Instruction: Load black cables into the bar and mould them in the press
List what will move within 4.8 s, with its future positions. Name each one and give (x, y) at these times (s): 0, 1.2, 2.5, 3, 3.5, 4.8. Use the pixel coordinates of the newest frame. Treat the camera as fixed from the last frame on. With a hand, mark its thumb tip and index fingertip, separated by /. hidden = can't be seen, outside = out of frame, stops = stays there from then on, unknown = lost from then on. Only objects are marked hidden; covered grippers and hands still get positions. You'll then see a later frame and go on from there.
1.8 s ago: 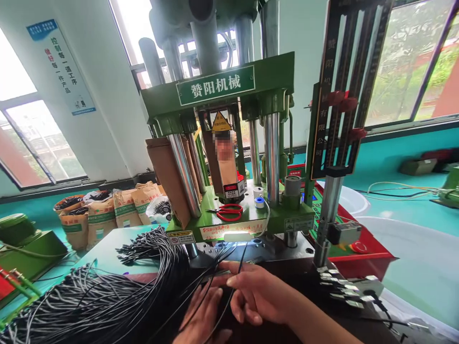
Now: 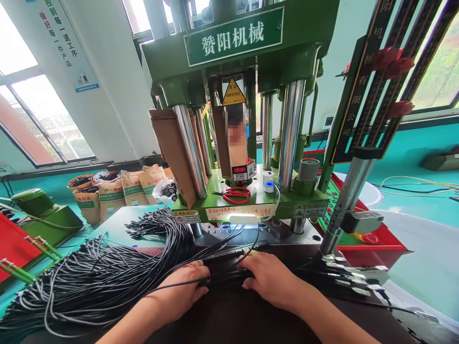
metal loading bar: (222, 253) (222, 253) (222, 253) (222, 253) (222, 253) (256, 253)
bunch of black cables with metal plugs: (226, 276) (229, 280) (260, 275) (290, 320) (340, 329) (282, 306)
left hand: (206, 290)/(211, 286) (213, 295)/(214, 289) (208, 282)/(205, 284) outside/(246, 343) outside (292, 309)/(287, 304)
right hand: (245, 283)/(240, 274) (245, 286)/(243, 280) (331, 285)/(332, 278) unknown

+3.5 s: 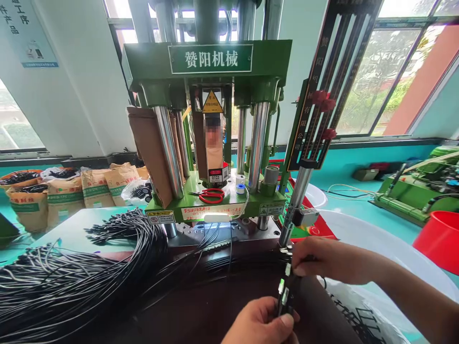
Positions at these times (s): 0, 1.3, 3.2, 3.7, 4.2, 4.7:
metal loading bar: (212, 247) (228, 245) hidden (290, 278) (284, 274) (296, 290)
bunch of black cables with metal plugs: (285, 301) (244, 291) (265, 284) (265, 281) (270, 285) (255, 285)
left hand: (295, 315)/(295, 321) (251, 291)/(249, 290) (287, 291)/(279, 299) (282, 281)/(276, 289) (288, 290)/(280, 296) (275, 283)/(271, 281)
right hand: (299, 269)/(300, 274) (248, 252)/(245, 246) unknown

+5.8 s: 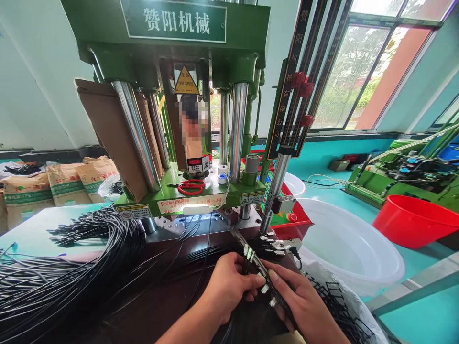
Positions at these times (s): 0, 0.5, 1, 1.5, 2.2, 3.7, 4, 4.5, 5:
bunch of black cables with metal plugs: (247, 270) (247, 271) (247, 272) (249, 272) (237, 279) (236, 272) (235, 269) stops
left hand: (266, 281)/(255, 269) (262, 283)/(254, 272) (261, 282)/(253, 269) (261, 280)/(253, 264) (251, 262)/(245, 267) (250, 259)/(242, 261) (250, 258)/(240, 260) (238, 245)/(237, 250) (241, 250)/(237, 263)

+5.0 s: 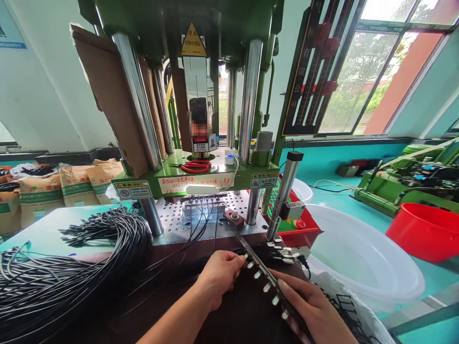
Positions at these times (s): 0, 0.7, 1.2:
metal loading bar: (273, 282) (270, 282) (255, 261)
bunch of black cables with metal plugs: (240, 275) (237, 276) (232, 268)
left hand: (248, 255)/(244, 269) (241, 255)/(242, 268) (215, 217)/(207, 221)
right hand: (277, 279)/(264, 271) (271, 284)/(260, 274) (258, 269)/(254, 270)

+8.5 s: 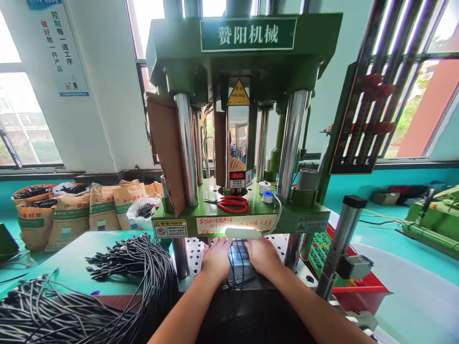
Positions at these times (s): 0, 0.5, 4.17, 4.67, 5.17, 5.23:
bunch of black cables with metal plugs: (238, 266) (236, 267) (234, 280) stops

